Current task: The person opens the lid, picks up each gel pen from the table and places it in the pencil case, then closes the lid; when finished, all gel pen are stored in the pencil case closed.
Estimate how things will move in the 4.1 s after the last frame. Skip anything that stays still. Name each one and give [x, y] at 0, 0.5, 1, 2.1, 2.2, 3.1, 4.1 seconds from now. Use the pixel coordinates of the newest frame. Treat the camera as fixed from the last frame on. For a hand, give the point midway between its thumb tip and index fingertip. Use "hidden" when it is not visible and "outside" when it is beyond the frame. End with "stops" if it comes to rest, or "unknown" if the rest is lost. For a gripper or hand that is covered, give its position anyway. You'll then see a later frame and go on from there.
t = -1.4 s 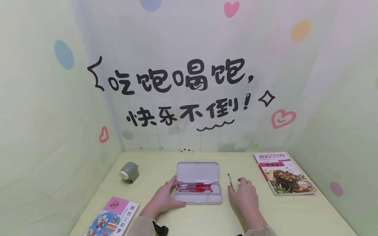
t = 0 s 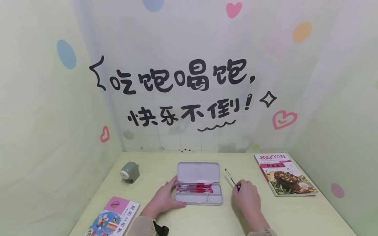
black gel pen: [232, 180] [210, 178] [195, 184] hidden hidden hidden hidden
right hand: [238, 189] [219, 185] [203, 189] [202, 173] [206, 168] [214, 164] [213, 182]

